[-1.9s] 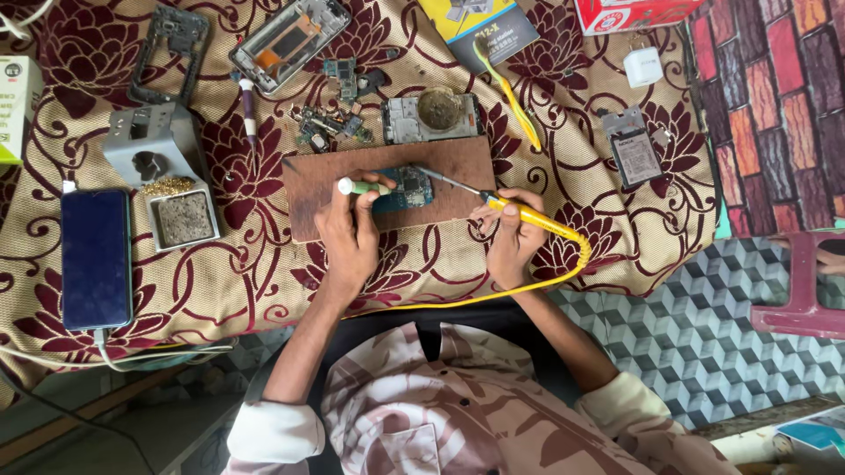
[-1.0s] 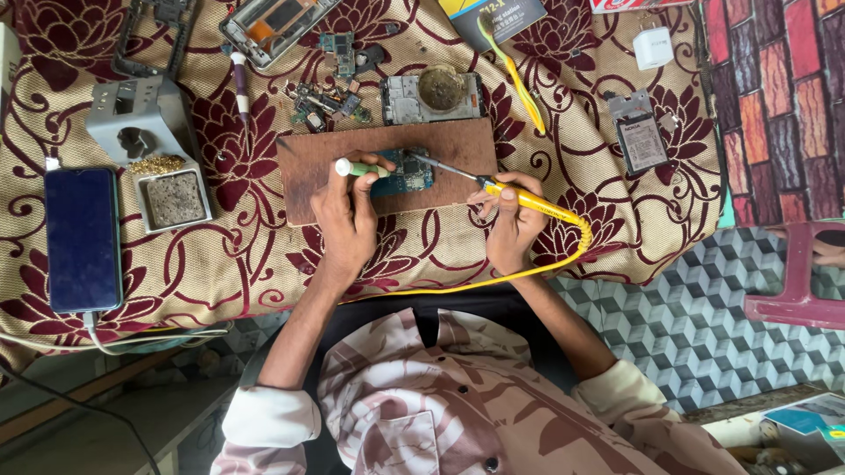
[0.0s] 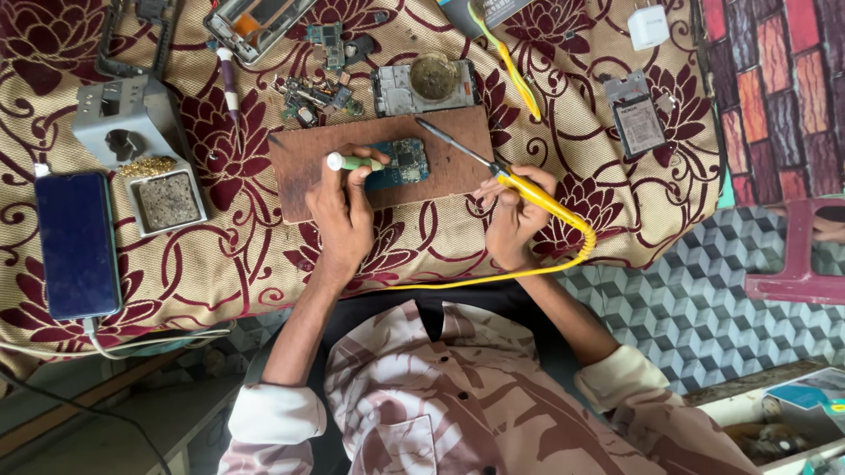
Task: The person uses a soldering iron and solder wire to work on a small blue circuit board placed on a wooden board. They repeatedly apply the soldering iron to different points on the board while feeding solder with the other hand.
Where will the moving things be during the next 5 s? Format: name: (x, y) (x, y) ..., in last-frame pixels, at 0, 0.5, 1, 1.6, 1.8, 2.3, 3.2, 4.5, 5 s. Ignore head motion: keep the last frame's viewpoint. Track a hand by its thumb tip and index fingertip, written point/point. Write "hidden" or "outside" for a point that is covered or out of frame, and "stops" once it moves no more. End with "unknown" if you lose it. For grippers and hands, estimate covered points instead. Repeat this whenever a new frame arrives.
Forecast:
yellow soldering iron: (516, 183) (516, 184) (515, 173) (511, 136) (503, 111) (481, 54) (545, 108) (498, 100) (516, 91)
green screwdriver with white cap: (353, 162) (353, 149) (351, 141) (359, 134) (358, 135) (371, 137) (370, 144) (366, 153) (371, 152)
left hand: (360, 159)/(365, 151) (360, 147)/(365, 142) (354, 141)/(364, 131) (363, 136)/(369, 126) (364, 134)/(370, 125) (373, 138)/(382, 129) (371, 142)/(379, 135) (370, 149)/(377, 143) (372, 149)/(380, 143)
right hand: (508, 186)/(515, 172) (511, 177)/(510, 171) (510, 162)/(505, 157) (497, 123)/(501, 131) (487, 107)/(493, 116) (453, 60)/(477, 71) (534, 93)/(530, 93) (481, 82)/(483, 85) (506, 74)/(508, 85)

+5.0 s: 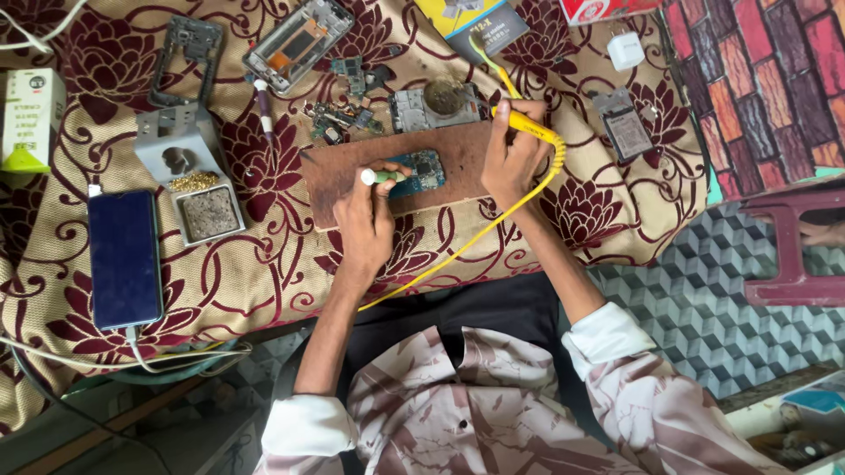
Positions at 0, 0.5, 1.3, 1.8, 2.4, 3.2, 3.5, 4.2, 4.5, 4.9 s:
yellow soldering iron: (511, 117) (510, 121) (538, 153) (538, 202) (523, 219) (524, 213) (521, 213) (519, 231) (519, 234) (524, 228)
green screwdriver with white cap: (383, 177) (382, 177) (378, 180) (377, 196) (367, 203) (363, 205) (358, 204) (358, 216) stops
left hand: (384, 174)/(391, 169) (384, 173)/(389, 168) (382, 179)/(387, 172) (380, 196)/(385, 189) (371, 205)/(377, 193) (367, 204)/(375, 197) (365, 201)/(371, 194) (361, 212)/(370, 208) (363, 221)/(368, 217) (364, 216)/(372, 210)
right hand: (502, 103)/(504, 112) (500, 111)/(501, 114) (546, 137)/(524, 143) (542, 191)/(530, 193) (524, 223)/(522, 209) (528, 210)/(519, 202) (522, 211)/(514, 204) (524, 227)/(515, 221) (524, 230)/(517, 227) (530, 221)/(520, 221)

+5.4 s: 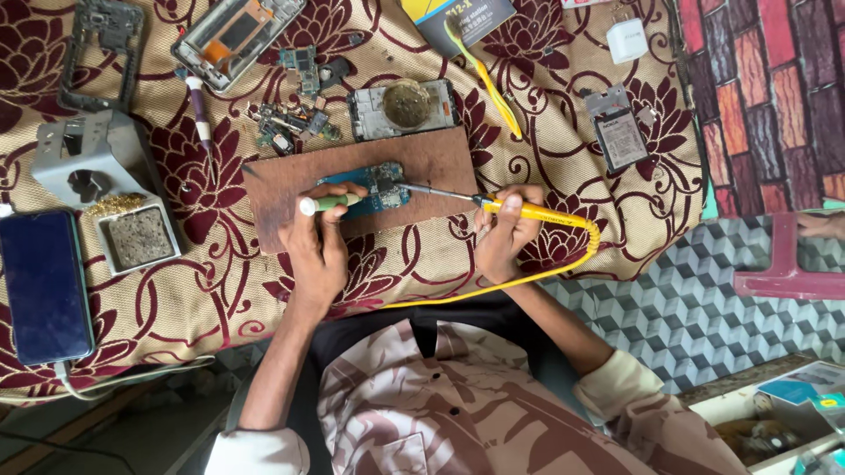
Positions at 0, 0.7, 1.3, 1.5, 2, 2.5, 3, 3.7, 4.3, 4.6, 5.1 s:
yellow soldering iron: (510, 207) (508, 201) (508, 195) (515, 191) stops
green screwdriver with white cap: (326, 203) (329, 197) (331, 192) (330, 189) (331, 188) (332, 190) (332, 189) (333, 188) (327, 185) stops
left hand: (333, 203)/(341, 197) (336, 194)/(343, 186) (339, 188)/(342, 182) (338, 185)/(343, 177) (340, 186)/(345, 176) (339, 188)/(345, 177) (340, 186)/(346, 177) (340, 185)/(347, 177) (335, 186)/(342, 174) (328, 190)/(337, 172) (329, 193)/(336, 178)
right hand: (513, 199)/(504, 200) (512, 190)/(503, 195) (509, 180)/(504, 188) (525, 181)/(510, 183) (516, 176)/(504, 182) (518, 173)/(506, 182) (516, 172)/(504, 177) (517, 171)/(503, 178) (521, 176)/(506, 175) (513, 179)/(501, 173) (520, 182)/(505, 179)

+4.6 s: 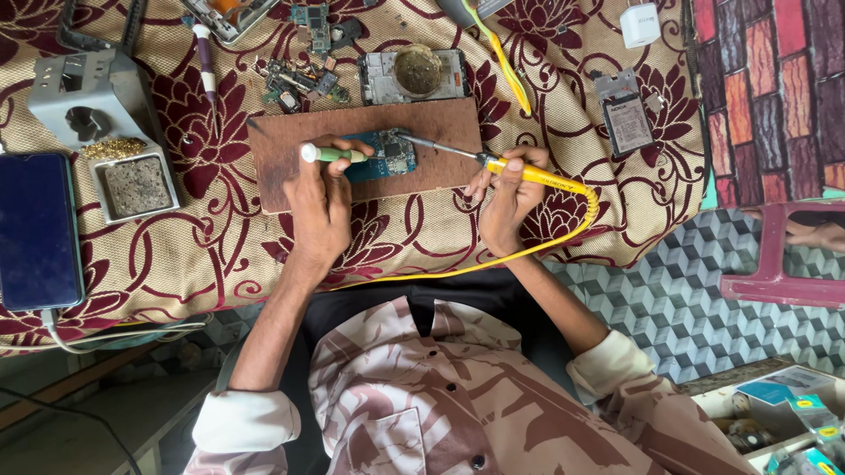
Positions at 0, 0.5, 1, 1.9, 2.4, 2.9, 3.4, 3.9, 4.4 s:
yellow soldering iron: (511, 168) (515, 172) (513, 173) (507, 174) (510, 174) (510, 171) (514, 160) (515, 132) (503, 81)
green screwdriver with white cap: (329, 154) (328, 157) (333, 158) (339, 157) (341, 156) (344, 156) (357, 156) (351, 140) (346, 134)
left hand: (331, 162)/(342, 144) (332, 165)/(341, 149) (342, 155)/(349, 146) (346, 157)/(355, 144) (349, 156)/(358, 144) (350, 157)/(358, 147) (357, 157)/(364, 149) (352, 138)/(363, 132) (350, 132)/(357, 124)
right hand: (518, 162)/(507, 157) (525, 166)/(510, 163) (523, 167)/(510, 162) (509, 166)/(502, 165) (512, 170)/(507, 164) (514, 166)/(508, 164) (511, 165)/(515, 151) (512, 128)/(521, 117) (493, 69)/(492, 59)

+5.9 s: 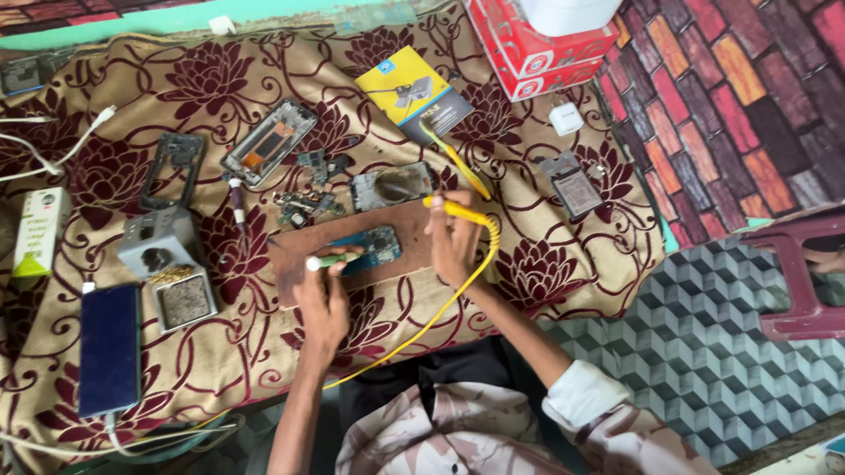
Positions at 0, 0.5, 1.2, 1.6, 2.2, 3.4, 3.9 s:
yellow soldering iron: (448, 207) (465, 216) (493, 199) (489, 194) (495, 201) (497, 190) (518, 243)
green screwdriver with white cap: (329, 260) (326, 264) (358, 255) stops
left hand: (335, 262)/(340, 251) (332, 264)/(337, 253) (364, 254)/(368, 247) stops
right hand: (439, 194)/(437, 197) (460, 205)/(457, 211) (489, 189)/(487, 197) (482, 183)/(480, 190) (487, 187)/(488, 195) (495, 180)/(490, 186) (532, 231)/(516, 235)

